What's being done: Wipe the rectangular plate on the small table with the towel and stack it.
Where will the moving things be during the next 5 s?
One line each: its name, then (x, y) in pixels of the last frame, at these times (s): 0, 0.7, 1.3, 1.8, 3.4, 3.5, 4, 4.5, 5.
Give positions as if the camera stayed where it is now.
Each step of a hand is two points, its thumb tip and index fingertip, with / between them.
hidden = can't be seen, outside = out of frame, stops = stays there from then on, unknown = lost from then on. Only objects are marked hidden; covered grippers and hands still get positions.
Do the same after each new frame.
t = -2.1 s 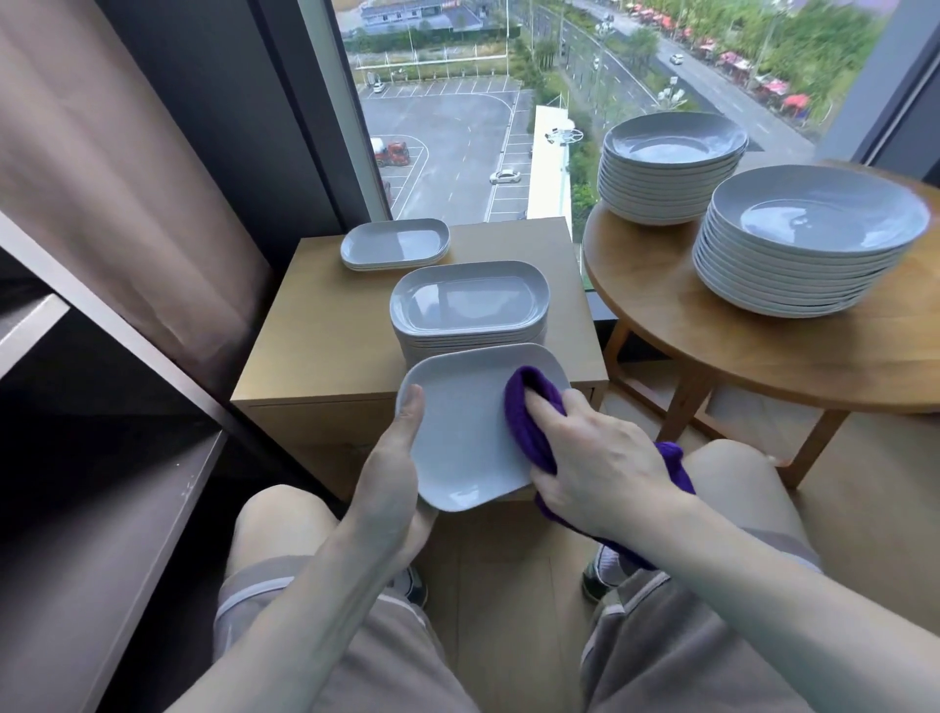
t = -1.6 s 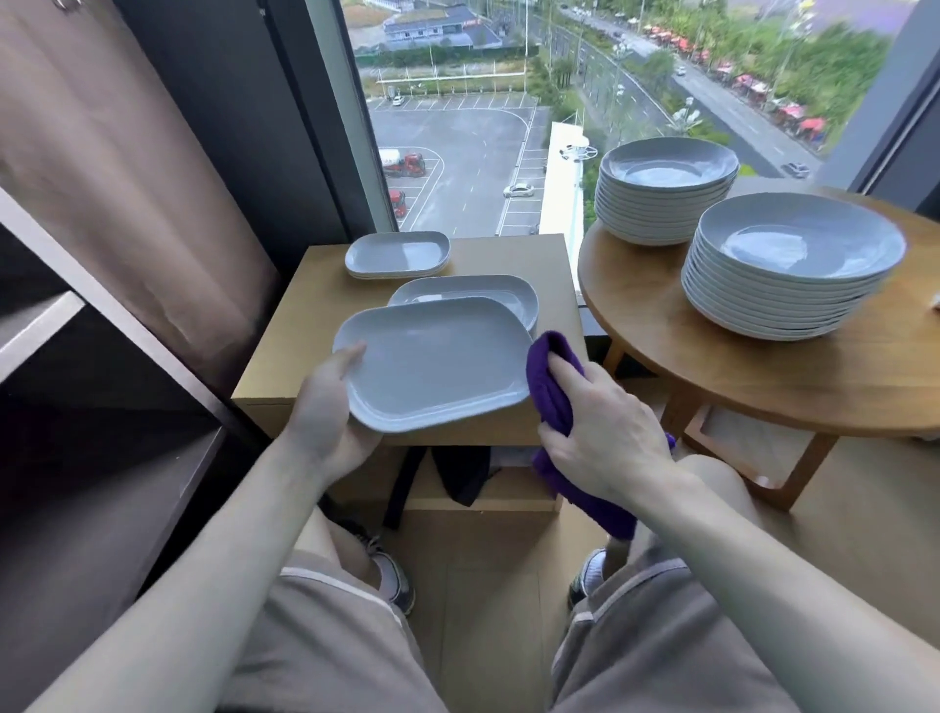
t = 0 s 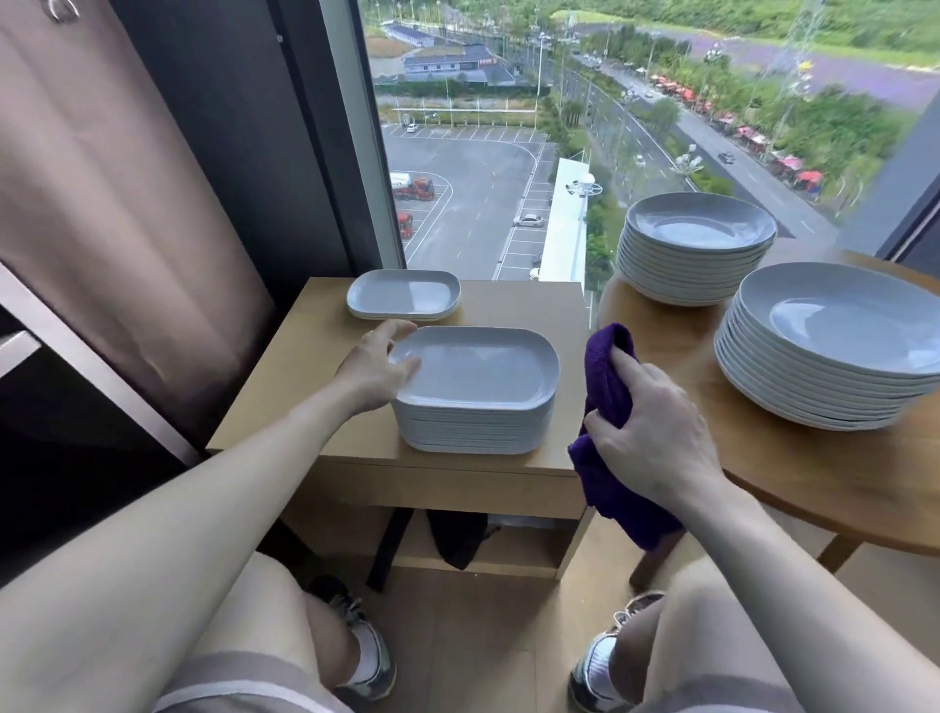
purple towel: (609, 434) (586, 342) (597, 334) (642, 416) (522, 587) (489, 605) (532, 604) (534, 583) (489, 638)
white rectangular plate: (404, 291) (405, 289) (404, 270) (412, 233) (502, 581) (511, 588) (505, 588) (498, 589) (464, 541)
left hand: (418, 355)/(414, 327) (400, 296)/(400, 320) (392, 265)/(399, 270) (391, 256)/(382, 242) (426, 506)/(469, 508) (428, 518)/(476, 527) unknown
right hand: (594, 409)/(597, 347) (566, 321)/(557, 281) (574, 315)/(567, 282) (615, 376)/(608, 297) (496, 627)/(498, 513) (475, 662)/(469, 541) (517, 630)/(510, 551) (509, 613)/(516, 512) (477, 688)/(467, 588)

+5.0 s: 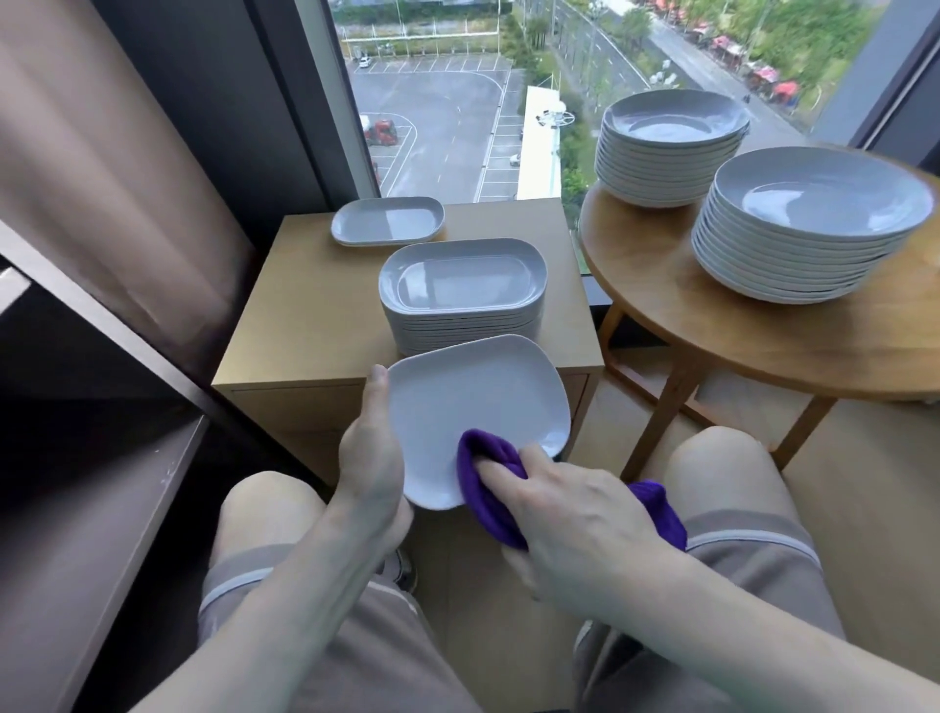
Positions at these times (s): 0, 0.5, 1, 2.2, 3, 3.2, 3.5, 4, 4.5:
purple towel: (502, 492) (542, 457) (509, 484) (548, 475) (478, 503) (494, 505) (589, 485) (504, 483) (579, 423)
white rectangular plate: (473, 419) (496, 448) (455, 419) (490, 430) (506, 442) (483, 436) (480, 434) (509, 458) (468, 396)
left hand: (380, 366)/(431, 378) (419, 374)/(478, 389) (369, 359)/(417, 374) (417, 364)/(476, 376) (429, 387)/(482, 419) (403, 371)/(450, 397) (394, 357)/(452, 390) (440, 376)/(473, 419) (439, 357)/(448, 349)
right hand: (496, 531)/(479, 456) (520, 478)/(518, 399) (508, 514)/(486, 446) (529, 482)/(529, 441) (472, 544)/(460, 495) (495, 544)/(481, 492) (555, 476)/(549, 441) (505, 519)/(495, 472) (557, 417)/(551, 348)

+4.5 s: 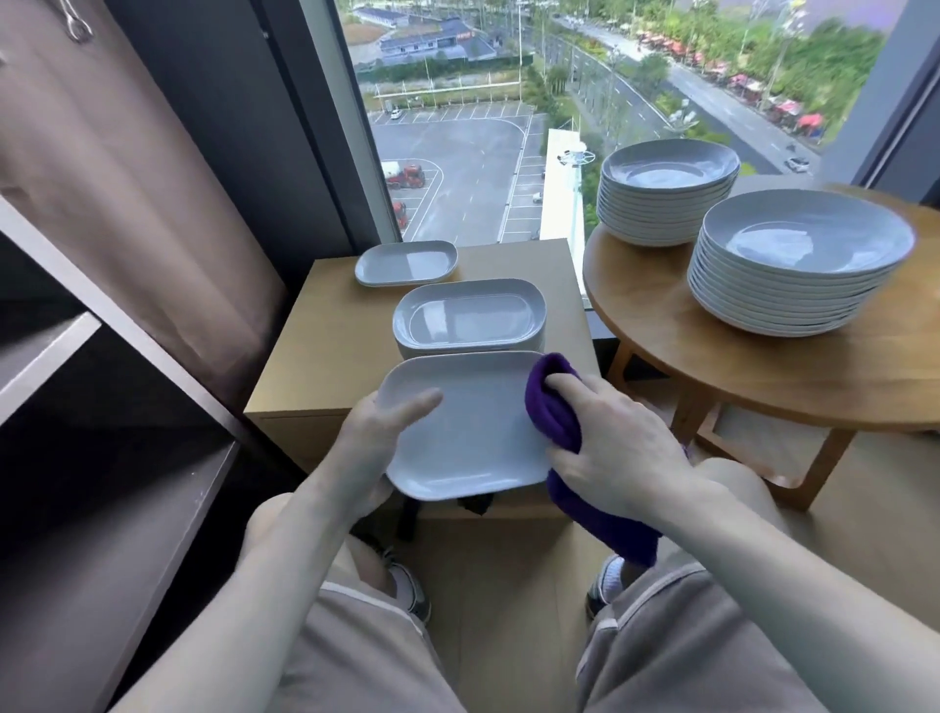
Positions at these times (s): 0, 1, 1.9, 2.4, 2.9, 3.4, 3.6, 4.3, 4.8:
purple towel: (570, 448) (600, 369) (581, 303) (579, 312) (607, 287) (546, 346) (526, 374) (557, 462) (487, 505)
white rectangular plate: (470, 423) (453, 303) (466, 313) stops
white rectangular plate: (407, 262) (407, 262) (407, 257) (407, 250) (389, 182) (398, 239) (408, 280) (458, 411) (476, 431)
left hand: (440, 387)/(450, 380) (415, 306)/(399, 290) (399, 270)/(406, 288) (392, 259)/(406, 266) (376, 200)/(372, 204) (392, 277)/(383, 242) (389, 309)/(399, 279) (389, 368)/(458, 369) unknown
right hand: (549, 442)/(543, 379) (585, 328)/(576, 299) (559, 279)/(548, 247) (553, 285)/(543, 253) (578, 252)/(568, 207) (512, 308)/(488, 264) (486, 337)/(465, 290) (533, 470)/(535, 439) (449, 501)/(472, 459)

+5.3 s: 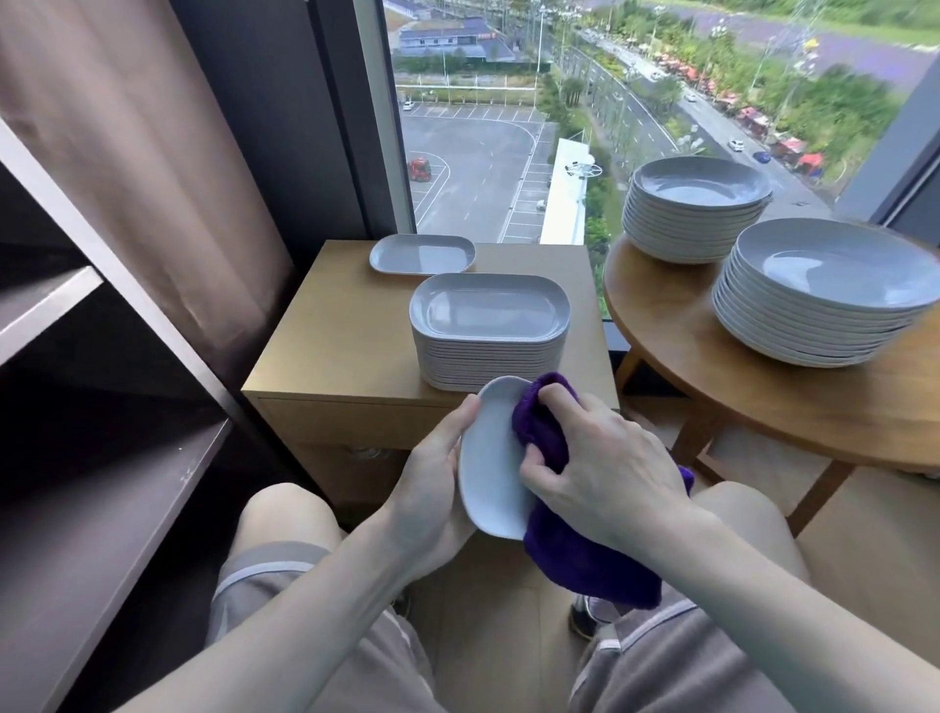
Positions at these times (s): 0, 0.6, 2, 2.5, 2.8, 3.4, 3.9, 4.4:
purple towel: (573, 507) (557, 545) (599, 485) (550, 556) (599, 527) (539, 543) (606, 488) (526, 559)
white rectangular plate: (519, 457) (511, 430) (507, 441) (506, 440) (493, 427) (510, 443) (504, 438) (509, 434)
left hand: (477, 399)/(531, 406) (419, 362)/(489, 378) (443, 375)/(503, 384) (436, 372)/(486, 387) (420, 362)/(479, 372) (441, 376)/(486, 397) (438, 372)/(490, 384) (429, 373)/(488, 395)
right hand: (527, 447)/(539, 415) (496, 520)/(500, 491) (556, 423)/(566, 405) (484, 521)/(490, 488) (541, 463)/(549, 448) (486, 523)/(488, 490) (560, 430)/(564, 377) (476, 536)/(466, 496)

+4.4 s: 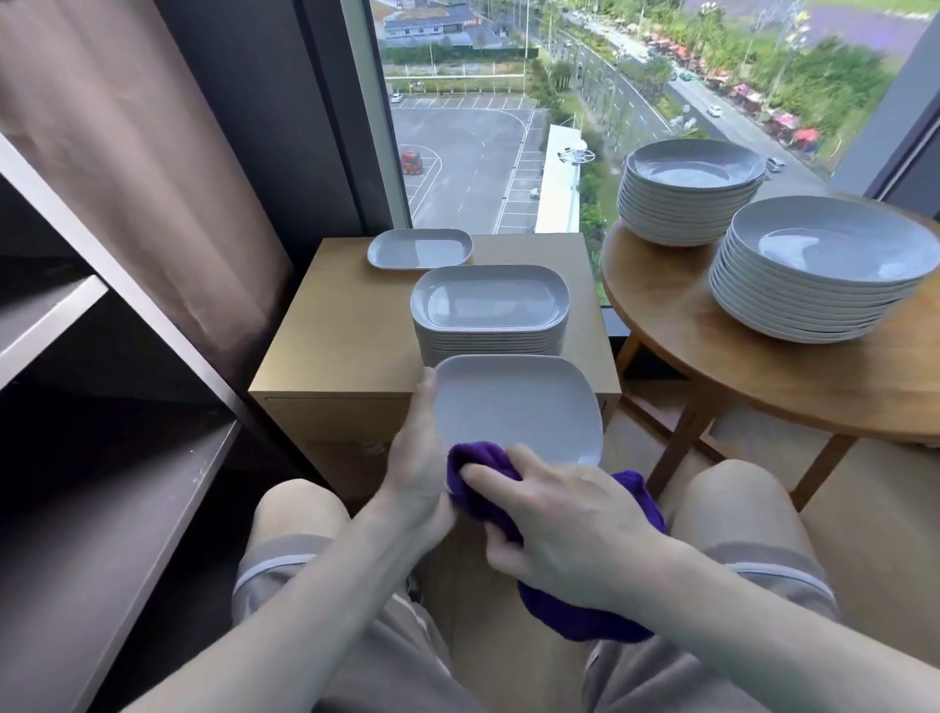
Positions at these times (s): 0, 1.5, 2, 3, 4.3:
purple towel: (536, 541) (605, 490) (621, 424) (607, 329) (568, 256)
white rectangular plate: (514, 422) (495, 412) (496, 333) (487, 289) (489, 293)
left hand: (434, 365)/(492, 384) (408, 350)/(457, 366) (442, 345)/(460, 322) (438, 292)/(432, 275) (379, 254)/(385, 247)
right hand: (487, 520)/(476, 483) (563, 428)/(562, 400) (602, 357)/(606, 326) (587, 265)/(584, 249) (534, 227)/(533, 216)

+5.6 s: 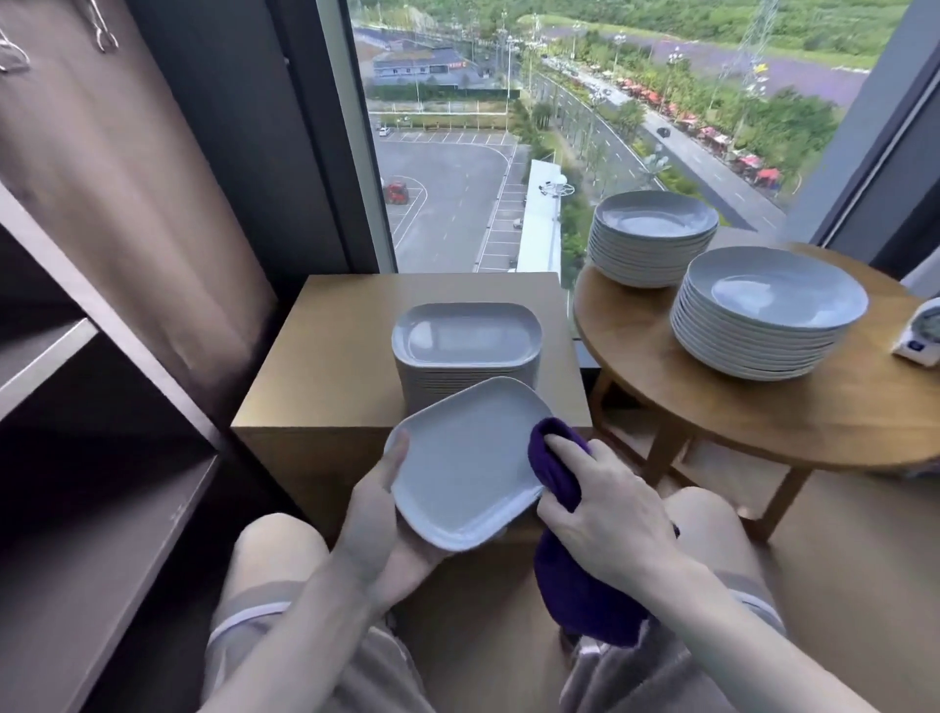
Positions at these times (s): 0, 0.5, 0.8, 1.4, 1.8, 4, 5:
purple towel: (576, 541) (507, 606) (535, 595) (567, 553) (542, 621) (570, 584) (568, 627)
white rectangular plate: (470, 462) (486, 485) (499, 496) (525, 517) (505, 488) (471, 474) (482, 497)
left hand: (416, 436)/(455, 423) (428, 443)/(475, 453) unknown
right hand: (542, 486)/(547, 428) (469, 625)/(461, 558) (483, 564)/(481, 501) (528, 495)/(537, 468) (487, 591)/(482, 551) (514, 543)/(501, 498) (498, 582)/(481, 532)

